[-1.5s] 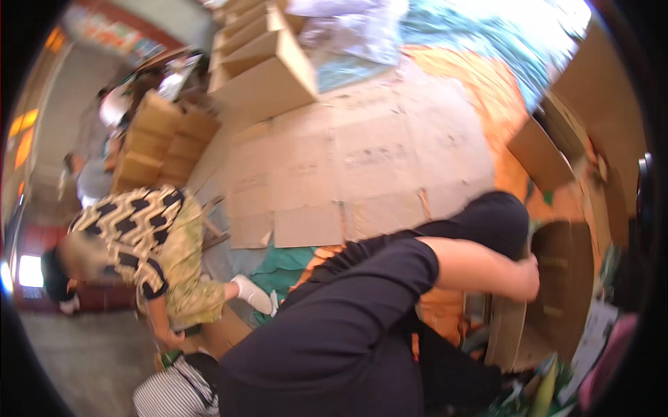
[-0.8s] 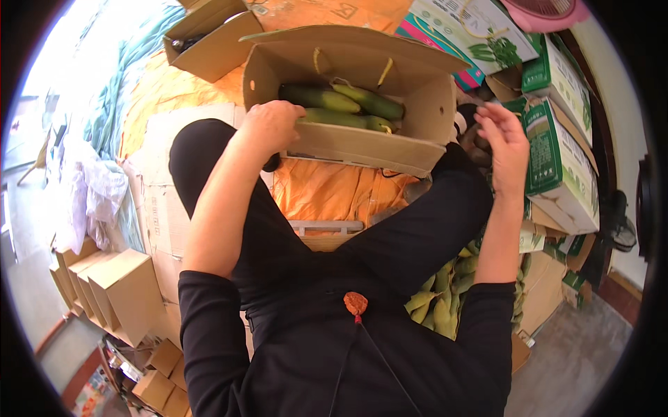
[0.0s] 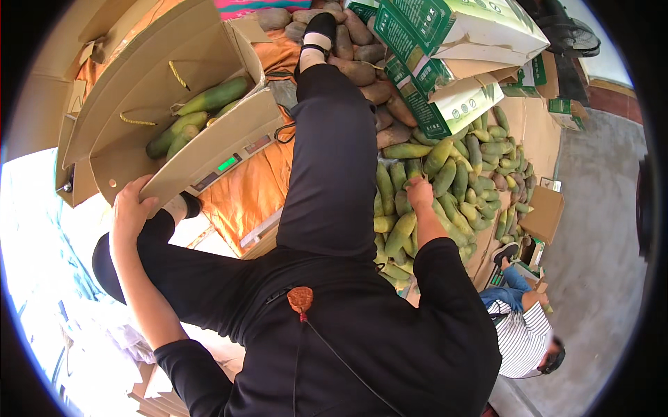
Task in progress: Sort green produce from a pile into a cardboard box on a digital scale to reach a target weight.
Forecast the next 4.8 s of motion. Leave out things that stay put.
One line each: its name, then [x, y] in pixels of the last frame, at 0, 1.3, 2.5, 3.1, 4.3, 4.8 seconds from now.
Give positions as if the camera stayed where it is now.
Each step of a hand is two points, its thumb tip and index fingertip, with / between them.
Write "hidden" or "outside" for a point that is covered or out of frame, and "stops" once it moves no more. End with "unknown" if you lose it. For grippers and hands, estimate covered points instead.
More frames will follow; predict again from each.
green radish with thin root: hidden [426, 193] [207, 98] stops
long green radish: hidden hidden [403, 233] [402, 235] [411, 80] [163, 133]
right hand: [408, 188]/[412, 181] [429, 194]/[444, 182] [425, 153]/[429, 148] [403, 208]/[415, 204] [471, 102]/[481, 80] [299, 62]/[300, 42]

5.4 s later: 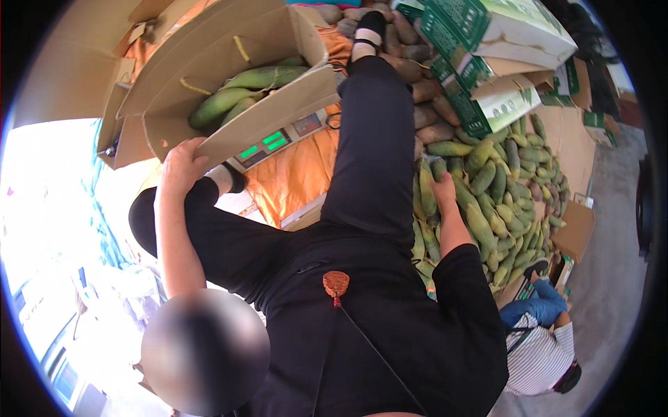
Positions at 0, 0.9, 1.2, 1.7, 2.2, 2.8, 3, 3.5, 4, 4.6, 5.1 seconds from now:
pale yellow-green radish: [439, 170] [447, 116] [395, 7] [263, 91] stops
curved green radish: hidden hidden hidden hidden hidden hidden hidden hidden [413, 194] [409, 179] [421, 151]
right hand: [428, 182]/[441, 171] [438, 124]/[453, 102] [371, 25]/outside [384, 68]/[389, 51] [415, 206]/[419, 205] [443, 195]/[446, 189] [461, 200]/[469, 186] [468, 223]/[479, 208] [463, 215]/[471, 207] [405, 187]/[412, 174] [397, 186]/[397, 181]

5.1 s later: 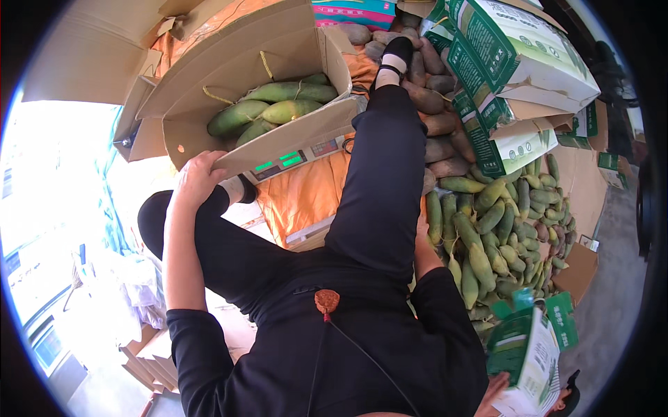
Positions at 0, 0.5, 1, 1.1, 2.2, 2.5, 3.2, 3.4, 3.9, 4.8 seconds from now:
cardboard gift box with yellow handles: [254, 96] [258, 93] [260, 96] [254, 98] [276, 99] [262, 103] [256, 98] [227, 95] [142, 174] [244, 295]
curved green radish: [438, 187] [459, 152] [249, 109] [255, 105] [255, 105] [255, 105] [255, 105] [255, 105] [255, 105] hidden
left hand: [222, 172]/[224, 155] [227, 167]/[231, 150] [234, 165]/[238, 148] [234, 166]/[235, 149] [160, 139]/[150, 130] [191, 139]/[182, 130] [190, 130]/[190, 121] [169, 130]/[171, 125] [124, 228]/[126, 222] [227, 329]/[222, 331]
right hand: [410, 216]/[411, 212] [451, 158]/[472, 135] [225, 132]/[204, 102] [252, 106]/[244, 81] [350, 55]/[350, 49] [350, 55]/[350, 49] [351, 36]/[348, 32] [319, 21]/[314, 18] [155, 83]/[164, 69] [201, 270]/[203, 256]

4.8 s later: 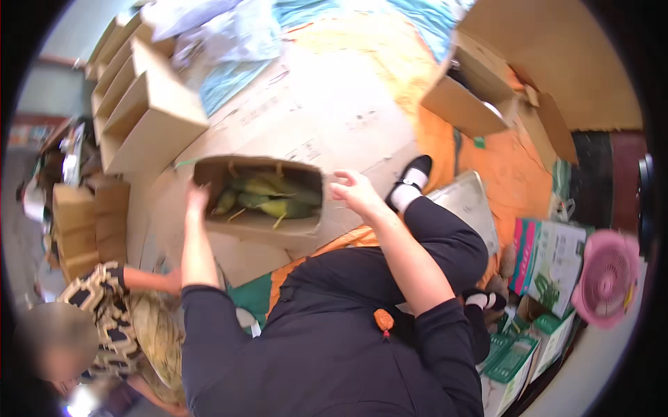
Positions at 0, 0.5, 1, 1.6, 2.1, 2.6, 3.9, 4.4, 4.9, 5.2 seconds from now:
cardboard gift box with yellow handles: [261, 196] [291, 206] hidden hidden hidden hidden hidden hidden hidden hidden
green and white printed gift box: [508, 370] [508, 370] [508, 370] [502, 380] [497, 386] [495, 389] [506, 253] [504, 248] [497, 238] [499, 239]
left hand: [210, 182]/[202, 172] [329, 202]/[334, 191] [287, 209]/[292, 190] [481, 199]/[487, 194] [534, 343]/[540, 330] [524, 374]/[524, 365] [481, 232]/[485, 227] [467, 251]/[486, 247] [469, 243]/[475, 239] [470, 243]/[475, 240]
right hand: [330, 187]/[335, 174] [457, 184]/[452, 170] [519, 338]/[527, 336] [489, 382]/[500, 390] [466, 394]/[481, 399] [454, 394]/[465, 403] [485, 365]/[497, 367] [396, 333]/[399, 332] [384, 328]/[387, 326] [387, 332]/[393, 330]

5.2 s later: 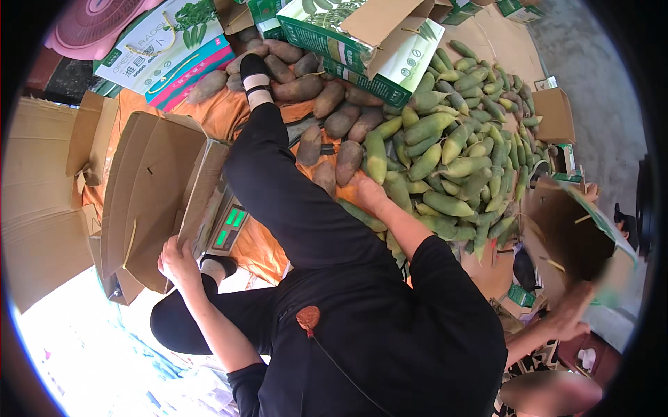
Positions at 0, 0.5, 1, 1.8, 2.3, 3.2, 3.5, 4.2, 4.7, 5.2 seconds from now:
smooth oblong green radish: [376, 156] [360, 179] [377, 162] [254, 80] [194, 181] hidden hidden [198, 180] stops
light green radish with root: hidden hidden hidden hidden hidden [449, 148] [451, 151] [439, 109] [158, 173] hidden
left hand: [185, 243]/[180, 238] [185, 243]/[180, 237] [191, 245]/[185, 238] [193, 243]/[191, 241] [193, 242]/[189, 239] [191, 245]/[185, 237] [195, 244]/[190, 236] [204, 246]/[203, 242] [194, 251]/[195, 247] [193, 246]/[191, 241]
right hand: [357, 191]/[353, 182] [370, 180]/[364, 169] [358, 188]/[354, 184] [248, 101]/[247, 48] [179, 205]/[172, 199] [432, 157]/[430, 151] [447, 161]/[446, 160] [489, 104]/[475, 96] [164, 125]/[162, 134] [175, 202]/[174, 199]

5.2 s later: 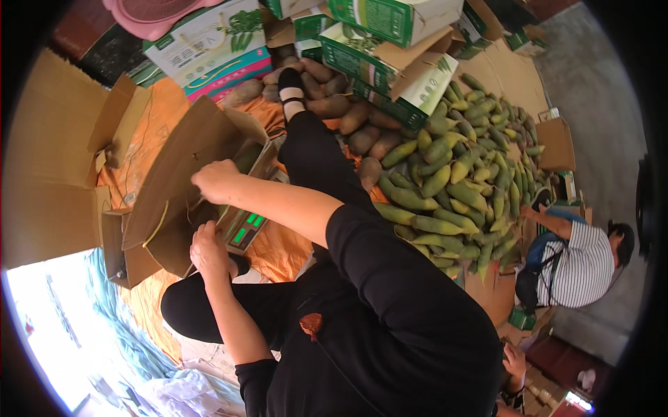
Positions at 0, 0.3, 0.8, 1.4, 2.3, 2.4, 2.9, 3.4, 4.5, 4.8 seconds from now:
plump green radish: hidden hidden [438, 182] [433, 181] [251, 121] [216, 158] [214, 209] stops
dark green radish: hidden hidden hidden hidden hidden hidden hidden [418, 165] [394, 137] [258, 126]
left hand: [218, 232]/[216, 227] [215, 236]/[211, 228] [214, 235]/[211, 226] [214, 240]/[211, 233] [221, 231]/[211, 227] [221, 231]/[212, 229] [220, 232]/[213, 229] [218, 230]/[209, 227] [209, 237]/[202, 232] [208, 249]/[199, 242]
right hand: [207, 187]/[205, 185] [268, 131]/[266, 121] [435, 180]/[445, 181] [422, 181]/[427, 183] [274, 140]/[253, 100] [242, 160]/[212, 138] [218, 187]/[201, 171] [413, 186]/[415, 175] [404, 155]/[405, 129] [283, 137]/[263, 104]

